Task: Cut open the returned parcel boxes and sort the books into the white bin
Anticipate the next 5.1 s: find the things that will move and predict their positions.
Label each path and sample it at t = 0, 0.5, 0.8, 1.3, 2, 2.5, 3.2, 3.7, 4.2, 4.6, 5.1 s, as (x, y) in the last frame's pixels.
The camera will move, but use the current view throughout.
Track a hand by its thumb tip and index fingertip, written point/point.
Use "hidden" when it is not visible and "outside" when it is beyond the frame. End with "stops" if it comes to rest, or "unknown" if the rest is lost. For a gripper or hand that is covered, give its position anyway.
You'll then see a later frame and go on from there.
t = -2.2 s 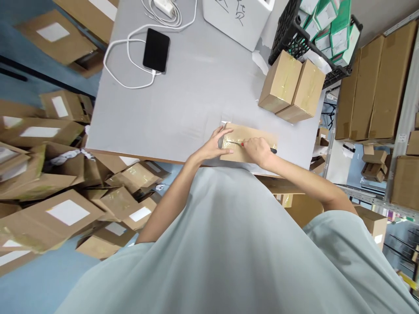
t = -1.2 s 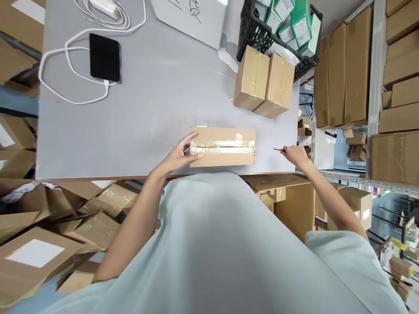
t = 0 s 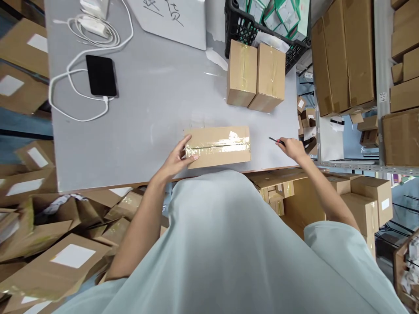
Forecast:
taped cardboard parcel box: (218, 147) (204, 147) (229, 142) (219, 135) (218, 136) (213, 137) (212, 137) (214, 138) (217, 139) (212, 142) (200, 149)
red and black utility knife: (283, 143) (243, 150) (260, 134) (240, 132) (215, 150) (201, 152) (197, 153) (198, 159) (216, 170) (249, 149) (239, 161)
left hand: (199, 156)/(191, 135) (175, 160)/(166, 145) (209, 155)/(200, 141) (195, 128)/(190, 117) (191, 137)/(186, 128) (188, 137)/(184, 129) (188, 136)/(186, 128) (188, 136)/(188, 128) (187, 135)/(187, 127) (182, 135)/(182, 129) (226, 130)/(229, 125)
right hand: (276, 144)/(279, 145) (238, 145)/(242, 156) (254, 133)/(255, 140) (236, 130)/(243, 132) (214, 154)/(212, 141) (199, 156)/(196, 144) (203, 159)/(200, 144) (205, 168)/(203, 154) (219, 171)/(217, 160) (240, 146)/(244, 152) (232, 158)/(234, 165)

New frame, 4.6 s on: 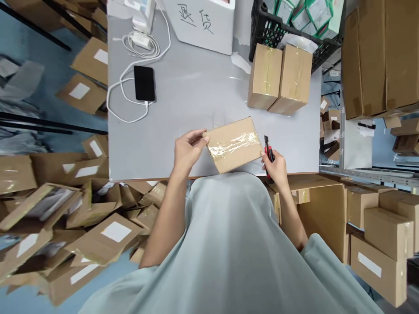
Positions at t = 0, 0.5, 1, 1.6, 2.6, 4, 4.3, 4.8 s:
taped cardboard parcel box: (234, 145) (223, 152) (222, 150) (222, 151) (223, 151) (223, 152) (223, 152) (218, 152)
red and black utility knife: (268, 154) (258, 164) (258, 160) (255, 155) (256, 167) (254, 161) (259, 171) (258, 155)
left hand: (208, 138)/(207, 132) (248, 134)/(250, 129) (248, 135)/(251, 130) (248, 134)/(250, 130) (249, 134)/(251, 130) (251, 135)/(253, 132) (251, 132)/(253, 128) (210, 148)/(193, 127)
right hand: (260, 150)/(263, 156) (251, 162)/(253, 168) (253, 158)/(252, 161) (254, 157)/(254, 150) (259, 172)/(259, 167) (256, 163)/(255, 163) (259, 172)/(258, 171) (254, 151)/(252, 153)

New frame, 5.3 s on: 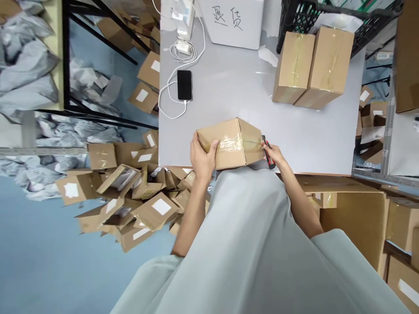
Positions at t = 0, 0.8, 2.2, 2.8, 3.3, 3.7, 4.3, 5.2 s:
taped cardboard parcel box: (231, 144) (273, 144) (272, 143) (271, 144) (270, 143) (253, 145) (271, 144) (277, 142)
red and black utility knife: (268, 152) (304, 150) hidden (322, 142) (344, 141) (295, 152) (302, 143) (277, 154)
left hand: (216, 140)/(198, 130) (244, 143)/(245, 136) (249, 153)/(247, 139) (250, 152)/(247, 138) (248, 151)/(246, 138) (225, 150)/(223, 140) unknown
right hand: (262, 143)/(264, 149) (300, 148)/(300, 147) unknown

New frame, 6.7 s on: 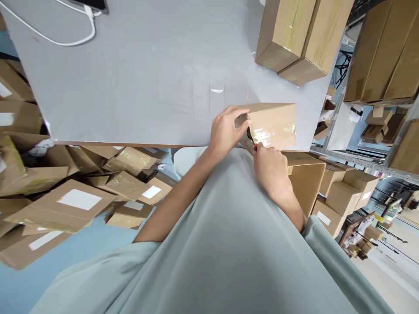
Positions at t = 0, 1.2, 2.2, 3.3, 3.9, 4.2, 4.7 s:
taped cardboard parcel box: (268, 126) (274, 128) (266, 125) (230, 123) stops
red and black utility knife: (254, 145) (272, 150) (314, 151) (288, 134) (290, 125) (286, 125) (288, 133)
left hand: (253, 119)/(252, 112) (261, 120)/(254, 109) (253, 123)/(241, 99) (259, 104)/(264, 98) (260, 102)/(265, 97) (259, 102)/(265, 97) (262, 102)/(265, 101)
right hand: (260, 149)/(258, 151) (262, 154)/(258, 156) (292, 136)/(287, 149) (261, 134)/(260, 138) (266, 131)/(263, 124) (263, 132)/(263, 123) (265, 137)/(255, 141)

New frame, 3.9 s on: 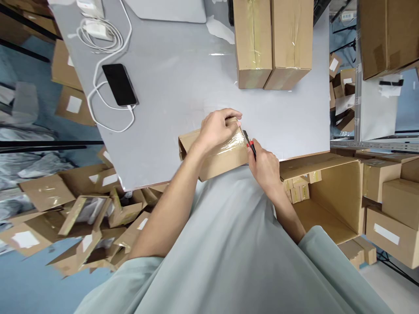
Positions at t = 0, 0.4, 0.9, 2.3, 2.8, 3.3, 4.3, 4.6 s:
taped cardboard parcel box: (214, 152) (214, 152) (216, 153) (204, 146) (206, 150) (230, 140) (227, 144) (228, 145)
red and black utility knife: (251, 146) (247, 146) (250, 154) (269, 176) stops
left hand: (238, 124)/(243, 117) (238, 124)/(243, 117) (240, 124)/(244, 120) (185, 164)/(178, 149) (172, 165)/(167, 158) (205, 147)/(203, 144) (197, 156)/(194, 157) (197, 153)/(194, 159)
right hand: (249, 149)/(250, 142) (248, 151)/(250, 141) (250, 155)/(245, 160) (243, 138)/(243, 143) (241, 146)/(240, 139) (260, 144)/(261, 138) (259, 133)/(262, 133) (255, 132)/(261, 133)

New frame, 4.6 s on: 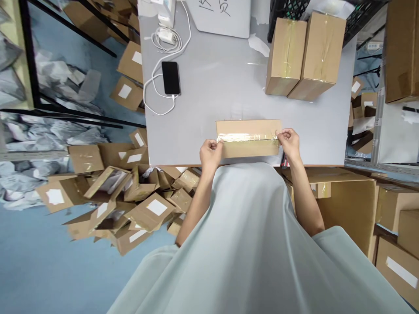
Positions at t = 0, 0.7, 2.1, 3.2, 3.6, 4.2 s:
taped cardboard parcel box: (249, 139) (248, 134) (247, 132) (254, 135) (259, 138) (248, 139)
red and black utility knife: (285, 160) (283, 151) (199, 136) (280, 137) (301, 143) (310, 149)
left hand: (221, 141)/(218, 146) (222, 135)/(219, 140) (225, 141)/(221, 134) (231, 139)/(228, 132) (235, 140)/(233, 132) (223, 139)/(220, 131)
right hand: (275, 131)/(280, 133) (281, 158)/(285, 156) (242, 132)/(233, 135) (292, 139)/(283, 140) (317, 144)/(306, 143) (319, 154)/(313, 149)

